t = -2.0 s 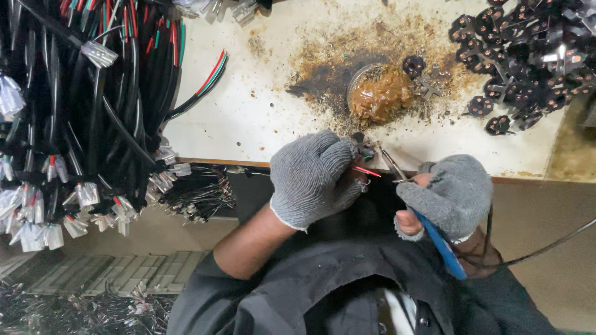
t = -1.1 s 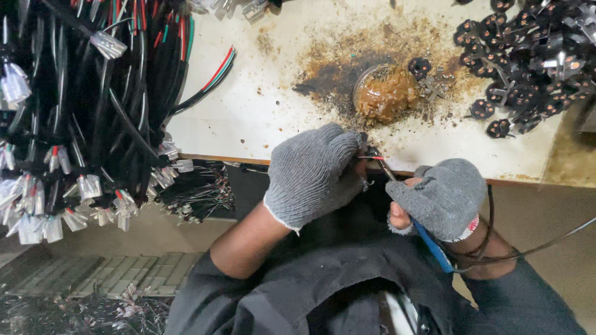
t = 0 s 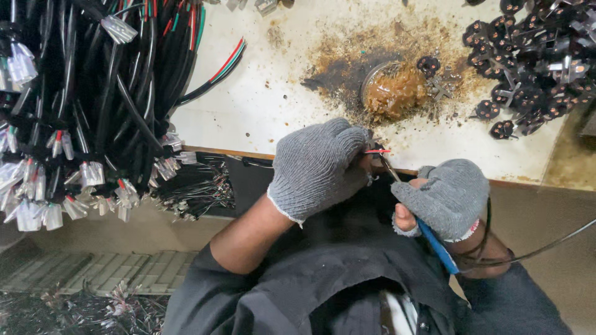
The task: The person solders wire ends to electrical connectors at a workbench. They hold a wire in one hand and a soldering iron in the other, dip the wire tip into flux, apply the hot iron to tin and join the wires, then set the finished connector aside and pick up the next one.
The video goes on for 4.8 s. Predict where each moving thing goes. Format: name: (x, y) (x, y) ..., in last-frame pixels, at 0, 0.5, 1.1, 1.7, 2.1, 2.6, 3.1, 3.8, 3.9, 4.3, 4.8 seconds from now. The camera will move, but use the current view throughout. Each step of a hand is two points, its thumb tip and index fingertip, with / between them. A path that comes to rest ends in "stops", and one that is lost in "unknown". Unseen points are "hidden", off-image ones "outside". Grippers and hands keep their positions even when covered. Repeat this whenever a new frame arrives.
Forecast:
blue-handled soldering iron: (417, 216) (463, 191) (440, 172) (424, 171) (421, 168) (423, 168) (431, 217) (444, 216) (459, 201) (440, 174) (456, 168)
right hand: (394, 205)/(395, 197) (417, 178)/(428, 163) (395, 167)/(435, 157) (383, 158)/(391, 140) (376, 158)/(391, 144) (377, 161)/(394, 155) (406, 204)/(404, 192) (411, 202)/(416, 185) (444, 203)/(449, 174) (393, 171)/(433, 161) (398, 153)/(416, 148)

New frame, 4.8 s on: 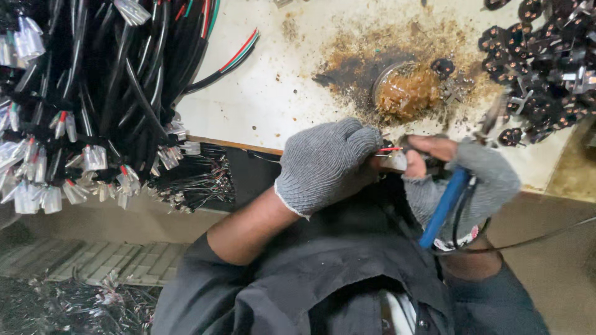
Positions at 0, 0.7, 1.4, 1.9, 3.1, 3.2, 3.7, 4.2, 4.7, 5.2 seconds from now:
blue-handled soldering iron: (463, 173) (459, 178) (444, 182) (441, 182) (456, 199) (456, 199) (473, 168) (469, 173) (466, 158) (468, 178)
black cable with red and green wires: (374, 152) (372, 148) (364, 163) (357, 171) (360, 184) (359, 184) (328, 84) (336, 87) (337, 83) (335, 159)
round black connector: (386, 146) (385, 143) hidden hidden (378, 143) (372, 142) (358, 54) (361, 50) (360, 49) (377, 131)
left hand: (375, 162)/(366, 149) (379, 157)/(368, 148) (374, 169)/(370, 158) (366, 180)/(361, 167) (378, 193)/(370, 183) (379, 191)/(371, 184) (359, 90)/(347, 89) (365, 92)/(351, 90) (363, 87)/(353, 87) (361, 177)/(347, 166)
right hand: (405, 155)/(423, 151) (405, 154)/(423, 149) (388, 158)/(428, 151) (388, 176)/(424, 164) (391, 185)/(406, 182) (400, 194)/(426, 183) (415, 142)/(474, 143) (407, 154)/(452, 150) (410, 145)/(468, 137) (399, 164)/(427, 134)

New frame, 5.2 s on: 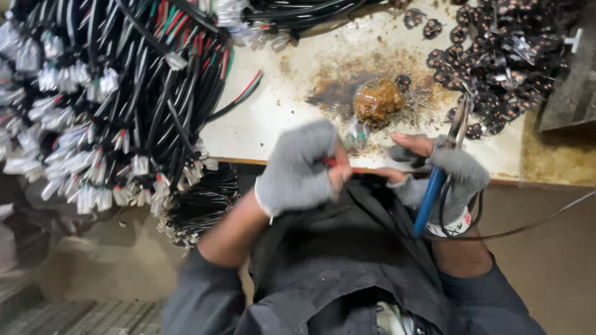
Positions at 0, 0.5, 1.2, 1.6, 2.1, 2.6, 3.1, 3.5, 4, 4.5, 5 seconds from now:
blue-handled soldering iron: (441, 167) (408, 182) (405, 179) (398, 175) (401, 175) (417, 213) (402, 220) (404, 217) (402, 221) (406, 218) (480, 171)
black cable with red and green wires: (328, 162) (356, 190) (347, 174) (343, 170) (352, 171) (354, 170) (357, 172) (357, 168) (359, 170) (359, 165) (356, 163)
round black connector: (359, 136) (376, 180) (367, 158) stops
left hand: (351, 174)/(339, 168) (361, 220)/(353, 207) (361, 168)/(355, 161) (350, 181)/(352, 163) (357, 173)/(353, 161) (361, 164)/(357, 158) (363, 168)/(360, 159) (362, 163)/(357, 160) (361, 166)/(358, 159) (364, 166)/(362, 158) (362, 161)/(358, 157)
right hand: (382, 164)/(401, 137) (373, 174)/(373, 163) (374, 167)/(379, 153) (370, 166)/(378, 157) (371, 162)/(376, 156) (396, 213)/(400, 197) (385, 216)/(387, 212) (383, 212)/(383, 203) (383, 211)/(389, 222) (389, 202)/(387, 200) (453, 165)/(466, 146)

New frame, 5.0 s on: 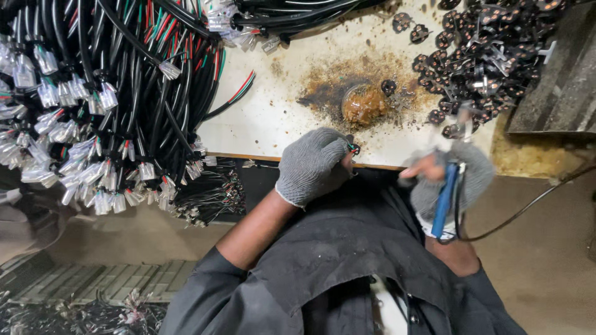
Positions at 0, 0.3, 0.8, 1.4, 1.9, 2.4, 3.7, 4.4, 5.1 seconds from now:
blue-handled soldering iron: (452, 172) (461, 142) (402, 156) (404, 174) (412, 171) (403, 166) (399, 155) (399, 152) (393, 154)
black cable with red and green wires: (345, 151) (344, 149) (345, 149) (345, 148) (332, 165) outside outside stops
round black connector: (354, 149) (355, 147) (355, 147) (356, 146) (373, 156) outside hidden hidden hidden
bunch of black cables with coloured wires: hidden hidden hidden hidden hidden hidden (113, 10) (130, 37) outside
left hand: (350, 154)/(346, 151) (351, 153)/(345, 151) (353, 152)/(346, 150) (353, 151)/(346, 151) (342, 183)/(339, 148) (369, 12)/outside (141, 43)/(102, 26) (189, 78)/(131, 19) outside
right hand: (428, 168)/(443, 146) (426, 123)/(458, 117) (376, 139)/(384, 143) (386, 160)/(386, 154) (361, 165)/(378, 142) (384, 152)/(382, 142) (367, 141)/(386, 135) (368, 139)/(384, 129) (368, 141)/(383, 134)

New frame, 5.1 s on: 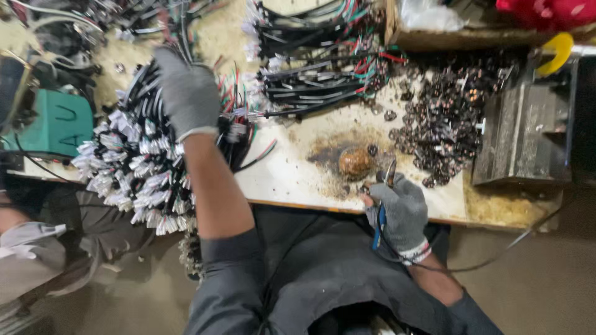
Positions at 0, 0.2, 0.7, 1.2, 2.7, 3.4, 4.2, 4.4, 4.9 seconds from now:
blue-handled soldering iron: (383, 205) (395, 206) (424, 212) (416, 236) (412, 227) (409, 221) (412, 216) (406, 215) (398, 207)
bunch of black cables with coloured wires: (182, 56) (269, 148) (330, 203) (291, 174) (335, 222) (336, 230) (335, 214) (333, 211) (315, 169)
left hand: (204, 64)/(173, 38) (273, 163)/(281, 140) (339, 219)/(339, 208) (304, 166)/(326, 186) (355, 224)/(355, 222) (352, 234)/(352, 223) (358, 217)/(352, 210) (355, 214)/(347, 207) (335, 168)/(329, 168)
right hand: (363, 195)/(373, 188) (363, 201)/(382, 186) (370, 219)/(409, 188) (361, 227)/(390, 201) (362, 227)/(373, 221) (366, 219)/(384, 208) (370, 217)/(377, 213) (363, 214)/(370, 211) (379, 197)/(378, 187)

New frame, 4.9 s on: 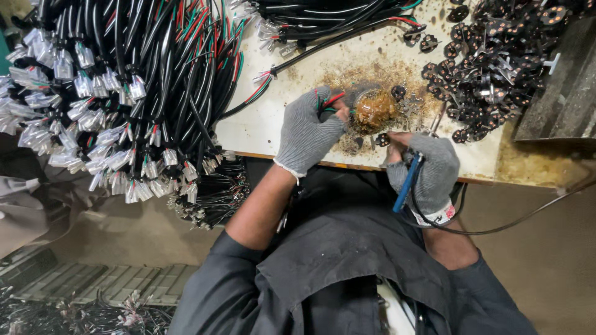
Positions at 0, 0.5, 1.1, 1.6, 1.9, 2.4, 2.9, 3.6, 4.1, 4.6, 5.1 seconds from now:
blue-handled soldering iron: (417, 160) (399, 167) (411, 197) (410, 200) (398, 207) (407, 204) (399, 209) (408, 195) (403, 198) (396, 197) (410, 192)
round black connector: (383, 140) (370, 150) stops
bunch of black cables with coloured wires: (319, 112) (307, 147) (342, 162) (346, 162) stops
left hand: (344, 111)/(336, 110) (333, 150)/(322, 146) (362, 161)/(355, 158) (362, 165)/(357, 157) (361, 170)/(358, 157) (360, 166)/(357, 155) (360, 167)/(357, 156) (362, 165)/(357, 152) stops
right hand: (394, 146)/(395, 135) (368, 160)/(383, 149) (390, 193)/(399, 176) (390, 189)/(392, 179) (379, 195)/(377, 193) (388, 192)/(389, 180) (379, 190)/(388, 195) (388, 180)/(392, 171) (383, 180)/(384, 177) (384, 185)/(376, 183) (386, 178)/(394, 170)

